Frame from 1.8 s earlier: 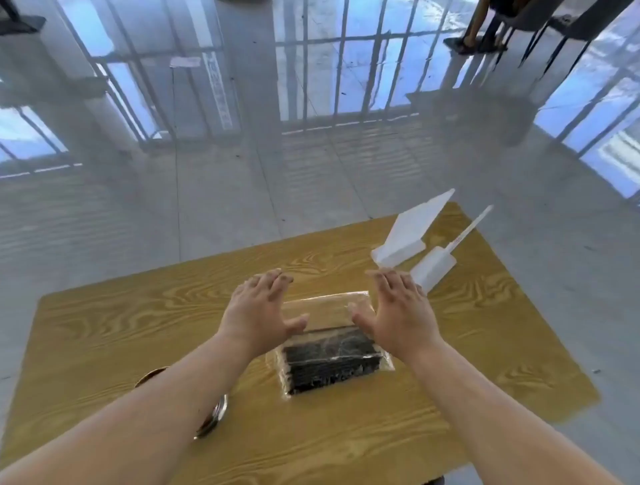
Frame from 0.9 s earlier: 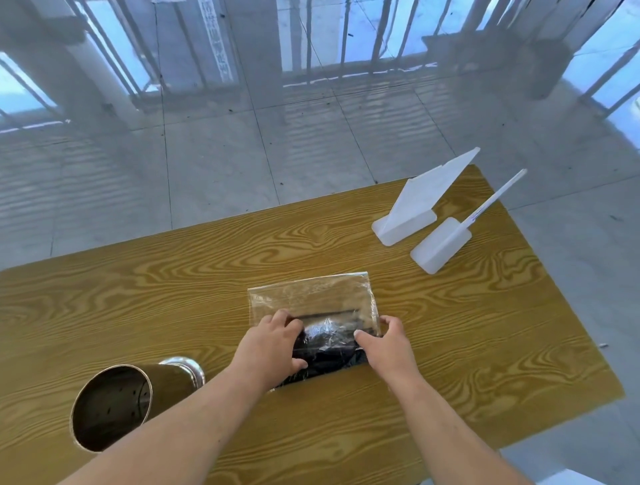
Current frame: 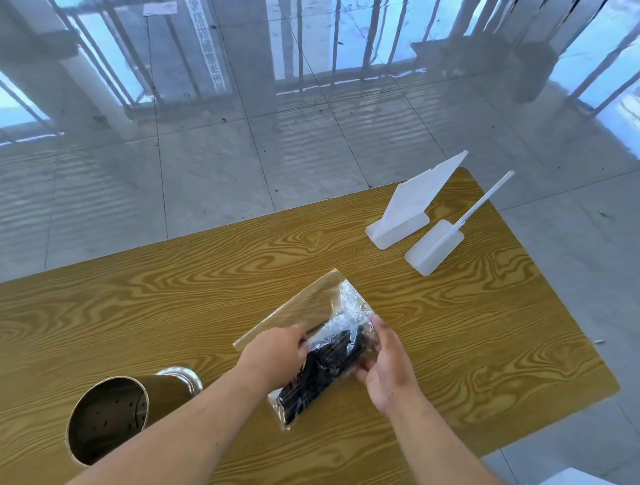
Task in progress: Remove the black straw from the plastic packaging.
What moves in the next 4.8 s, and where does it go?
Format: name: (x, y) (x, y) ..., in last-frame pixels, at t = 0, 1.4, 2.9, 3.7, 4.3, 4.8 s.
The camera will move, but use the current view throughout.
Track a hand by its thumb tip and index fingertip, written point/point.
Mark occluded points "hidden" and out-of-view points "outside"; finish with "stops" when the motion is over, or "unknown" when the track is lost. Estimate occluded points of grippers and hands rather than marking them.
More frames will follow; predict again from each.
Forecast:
clear plastic bag: (312, 345) (283, 307) hidden hidden hidden hidden
large bundle of black straws: (320, 372) (355, 329) hidden hidden hidden hidden
left hand: (303, 336)/(300, 343) (166, 270)/(177, 279) unknown
right hand: (369, 318)/(363, 323) (405, 299)/(396, 290) outside outside outside unknown

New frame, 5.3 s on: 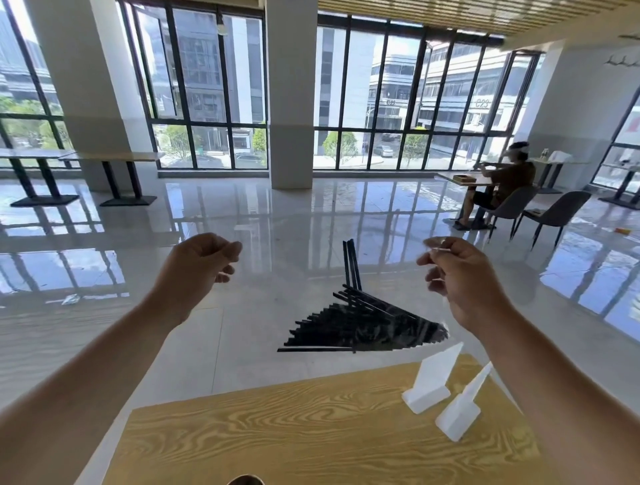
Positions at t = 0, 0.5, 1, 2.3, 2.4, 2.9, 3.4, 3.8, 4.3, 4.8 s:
clear plastic bag: (335, 295) (330, 277) (323, 291) (298, 427) (295, 424) (270, 422) (261, 421) (258, 415) (250, 411) (243, 407)
large bundle of black straws: (364, 326) (357, 310) (347, 332) (344, 468) (340, 466) (305, 468) (274, 484) (269, 484) outside outside
left hand: (242, 244)/(233, 257) (228, 225)/(228, 233) (221, 231)/(221, 243) (209, 417)/(205, 429) (206, 423)/(202, 434) (187, 443)/(180, 458) (184, 450)/(178, 465) (184, 453)/(179, 469) (185, 460)/(177, 478) (181, 461)/(178, 474)
right hand: (435, 253)/(425, 244) (432, 244)/(422, 234) (430, 258)/(421, 248) (385, 380)/(374, 377) (376, 377)/(366, 376) (335, 371)/(323, 371) (314, 370)/(304, 372) (303, 363)/(291, 366) (275, 356)/(266, 360) (255, 350)/(248, 353)

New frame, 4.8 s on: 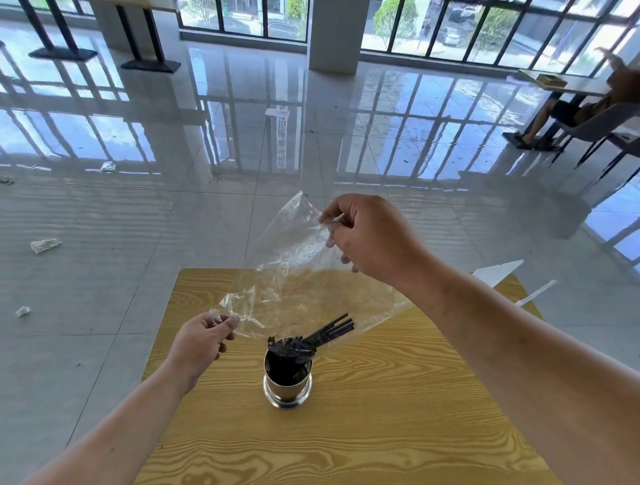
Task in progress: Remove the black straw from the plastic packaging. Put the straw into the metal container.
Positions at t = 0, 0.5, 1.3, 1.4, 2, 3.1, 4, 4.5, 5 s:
clear plastic bag: (304, 280) (299, 278) (276, 289) (275, 284) (285, 266) (284, 270) (375, 276) (435, 281) (385, 248)
left hand: (237, 316)/(234, 326) (226, 323)/(224, 332) (215, 338)/(215, 346) (215, 338)/(215, 346) (213, 329)/(214, 338) (212, 328)/(212, 338) (286, 287)/(280, 277) (312, 243)/(326, 254) (352, 247)/(353, 232)
right hand: (331, 221)/(322, 223) (328, 219)/(318, 221) (291, 231)/(281, 235) (290, 222)/(283, 227) (309, 197)/(299, 204) (314, 203)/(304, 206) (459, 207)/(452, 202) (495, 260)/(500, 250) (449, 276)/(449, 268)

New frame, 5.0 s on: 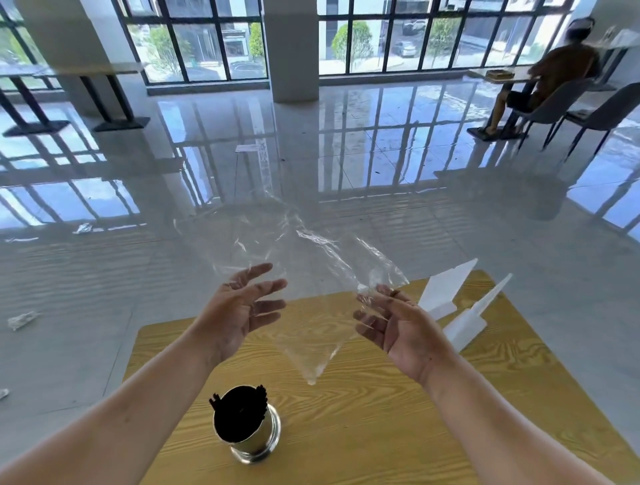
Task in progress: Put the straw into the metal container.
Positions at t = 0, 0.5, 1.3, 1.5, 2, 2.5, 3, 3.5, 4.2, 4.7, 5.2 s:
clear plastic bag: (305, 280) (308, 289) (324, 306) (327, 308) (335, 319) (357, 315) (368, 343) (373, 375) (365, 382) (365, 385) (370, 383)
left hand: (272, 285)/(274, 268) (266, 290)/(279, 271) (259, 266)/(267, 270) (262, 267)/(271, 268) (267, 277)/(275, 275) (282, 264)/(301, 268) (337, 320)/(325, 304) (339, 355)/(317, 337) (360, 387)/(344, 361) (356, 386)/(342, 357) (299, 355)/(291, 354)
right hand: (369, 299)/(374, 289) (396, 275)/(368, 286) (382, 275)/(372, 277) (389, 280)/(375, 277) (404, 286)/(401, 283) (422, 267)/(409, 268) (429, 327)/(421, 324) (416, 358)/(420, 352) (381, 390)/(382, 359) (378, 390)/(380, 359) (320, 369)/(318, 365)

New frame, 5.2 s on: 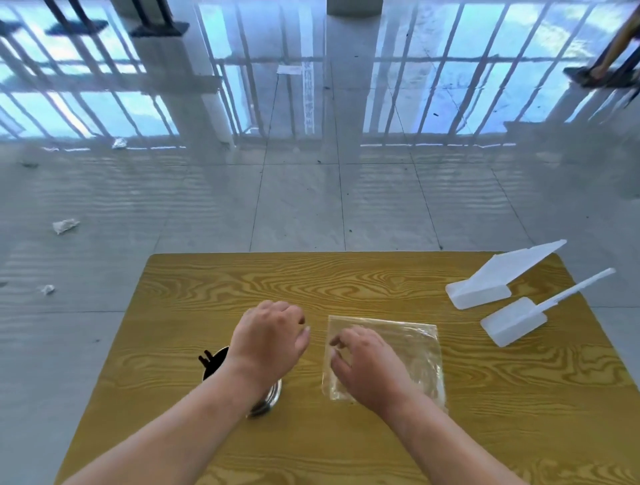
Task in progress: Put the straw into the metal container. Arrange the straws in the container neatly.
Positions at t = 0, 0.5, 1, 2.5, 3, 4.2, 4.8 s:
large bundle of black straws: (213, 364) (229, 372) (214, 369) (221, 371) (216, 376) (212, 382) (208, 384)
left hand: (308, 325)/(299, 321) (227, 383)/(224, 351) (215, 382)/(222, 348) (216, 366)/(218, 364) (215, 345)/(217, 348) (212, 355)/(207, 358) (112, 266)/(107, 277)
right hand: (332, 346)/(329, 339) (240, 382)/(261, 352) (223, 366)/(221, 352) (231, 365)/(231, 349) (233, 359)/(236, 341) (231, 369)/(236, 353) (235, 335)/(224, 342)

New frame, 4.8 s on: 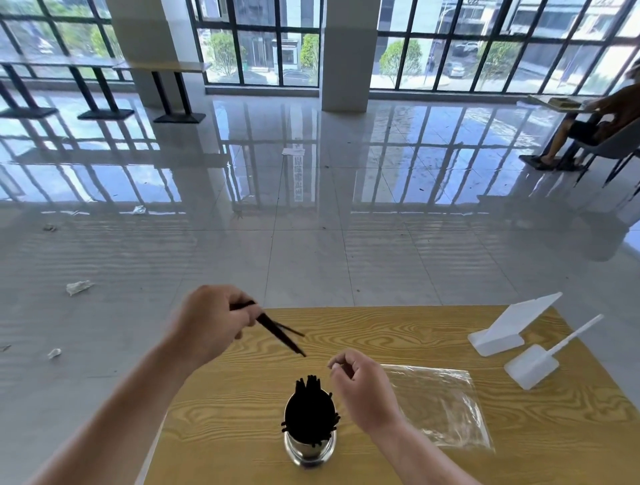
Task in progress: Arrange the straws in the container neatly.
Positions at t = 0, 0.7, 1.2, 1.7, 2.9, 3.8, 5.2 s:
few black straws: (272, 326) (332, 361) hidden hidden hidden hidden hidden
small bunch of black straws: hidden hidden hidden hidden (299, 314) (333, 366) hidden
left hand: (256, 310)/(255, 318) (287, 393)/(277, 378) (315, 392)/(307, 363) (311, 379)/(311, 380) (285, 294)/(284, 295) (288, 395)/(282, 379) (313, 405)/(309, 401)
right hand: (334, 368)/(326, 374) (320, 342)/(322, 368) (317, 396)/(318, 394) (327, 391)/(322, 385) (294, 353)/(292, 379) (317, 357)/(324, 371) (322, 393)/(319, 390)

